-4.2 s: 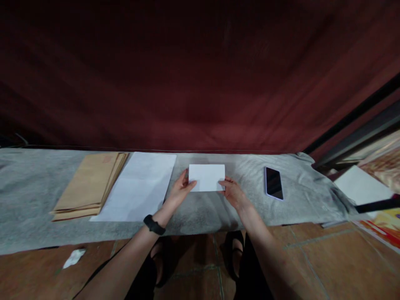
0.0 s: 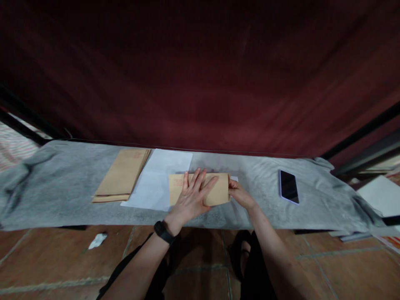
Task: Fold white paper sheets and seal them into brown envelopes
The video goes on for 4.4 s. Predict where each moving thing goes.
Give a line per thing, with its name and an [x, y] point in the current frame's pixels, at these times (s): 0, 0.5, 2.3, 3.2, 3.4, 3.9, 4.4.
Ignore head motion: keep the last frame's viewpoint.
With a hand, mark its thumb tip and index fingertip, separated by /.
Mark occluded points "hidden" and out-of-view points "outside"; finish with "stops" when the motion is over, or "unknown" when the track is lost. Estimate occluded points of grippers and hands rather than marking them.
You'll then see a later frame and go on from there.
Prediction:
folded white paper: [234, 178] [234, 178] [234, 178] [234, 178] [234, 178] [228, 185] [224, 185]
brown envelope: [199, 189] [200, 189] [206, 200] [203, 195] [199, 192] [195, 187] [188, 183]
left hand: [211, 206]/[215, 178] [204, 200]/[213, 177] [212, 213]/[228, 195] [202, 207]/[213, 183] [200, 205]/[209, 180] [195, 202]/[201, 175] [189, 197]/[192, 171]

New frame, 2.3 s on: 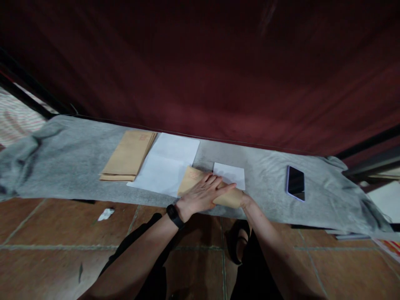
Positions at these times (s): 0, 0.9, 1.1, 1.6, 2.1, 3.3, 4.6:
brown envelope: [211, 188] [209, 183] [205, 180] [200, 175] [193, 170] [191, 167] [207, 172]
left hand: [216, 201]/[235, 185] [206, 195]/[219, 172] [205, 192]/[215, 168] [200, 189]/[207, 163] [194, 183]/[198, 159] [193, 180]/[196, 154] [206, 186]/[214, 160]

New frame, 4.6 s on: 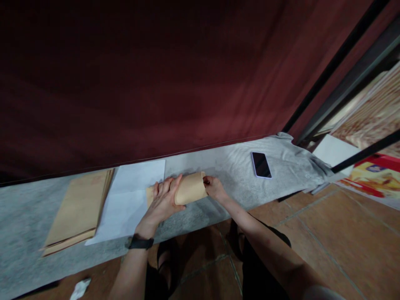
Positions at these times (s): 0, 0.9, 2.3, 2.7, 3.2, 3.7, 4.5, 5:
brown envelope: [178, 190] [190, 172] [192, 167] [191, 170] [189, 173] stops
left hand: [182, 204]/[180, 176] [183, 184]/[169, 171] [196, 188]/[190, 184] [192, 190]/[187, 185] [185, 195]/[183, 185] [183, 195]/[179, 185] [196, 162]/[196, 155] [197, 177]/[198, 168]
right hand: [203, 186]/[200, 186] [208, 178]/[208, 177] [204, 184]/[204, 184] [203, 185]/[205, 185] [209, 186]/[205, 183] [194, 198]/[190, 186] [190, 201]/[190, 186] [205, 188]/[195, 191]

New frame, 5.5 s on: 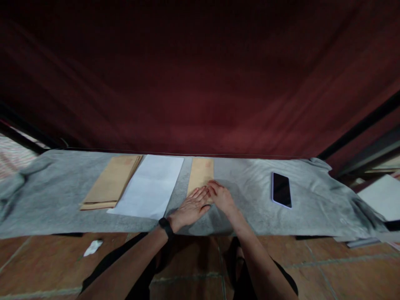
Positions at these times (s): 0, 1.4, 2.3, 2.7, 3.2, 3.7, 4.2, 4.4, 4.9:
left hand: [210, 207]/[211, 193] [205, 220]/[202, 202] [199, 204]/[204, 204] [199, 204]/[205, 203] [200, 191]/[204, 184] [204, 181]/[205, 172] [204, 174]/[207, 166] [204, 174]/[207, 167] [205, 182]/[208, 173]
right hand: [210, 188]/[205, 186] [203, 198]/[202, 186] [209, 196]/[202, 188] [205, 193]/[201, 185] [204, 192]/[202, 181] [203, 192]/[203, 182] [200, 195]/[202, 184] [198, 199]/[201, 186] [205, 205]/[201, 196]

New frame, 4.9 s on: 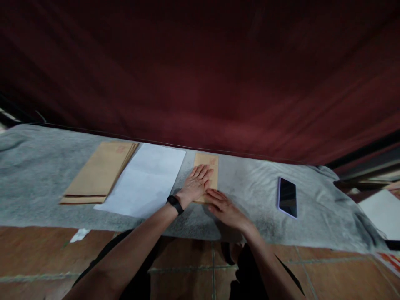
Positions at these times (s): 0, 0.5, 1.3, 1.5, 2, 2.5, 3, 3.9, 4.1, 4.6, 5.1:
left hand: [209, 181]/[212, 171] [209, 193]/[214, 181] [204, 205]/[211, 196] [202, 205]/[211, 198] [204, 205]/[210, 201] [205, 204]/[210, 200] [203, 203]/[208, 200] [201, 200]/[204, 198] [201, 199]/[204, 197] [199, 199]/[203, 196] [196, 199]/[203, 195]
right hand: [208, 208]/[203, 197] [215, 200]/[208, 200] [215, 202]/[208, 202] [214, 204]/[208, 202] [213, 201]/[211, 202] [213, 202]/[212, 204] [214, 200]/[211, 202] [213, 200]/[212, 201] stops

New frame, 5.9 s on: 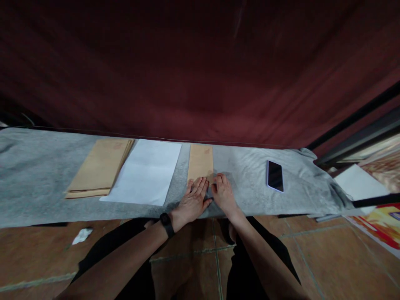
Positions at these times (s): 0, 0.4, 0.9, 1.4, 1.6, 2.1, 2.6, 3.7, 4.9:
left hand: [210, 201]/[209, 184] [201, 198]/[205, 184] [196, 195]/[193, 180] [208, 201]/[209, 186] [209, 201]/[208, 187] [209, 201]/[208, 185] [208, 203]/[208, 186] [204, 209]/[204, 192] [200, 201]/[200, 186]
right hand: [214, 185]/[212, 180] [200, 196]/[200, 181] [205, 196]/[208, 181] [202, 184]/[198, 176] [199, 181]/[195, 174] [193, 162]/[191, 155] [195, 156]/[197, 148] [195, 185]/[191, 179] [201, 194]/[202, 180]

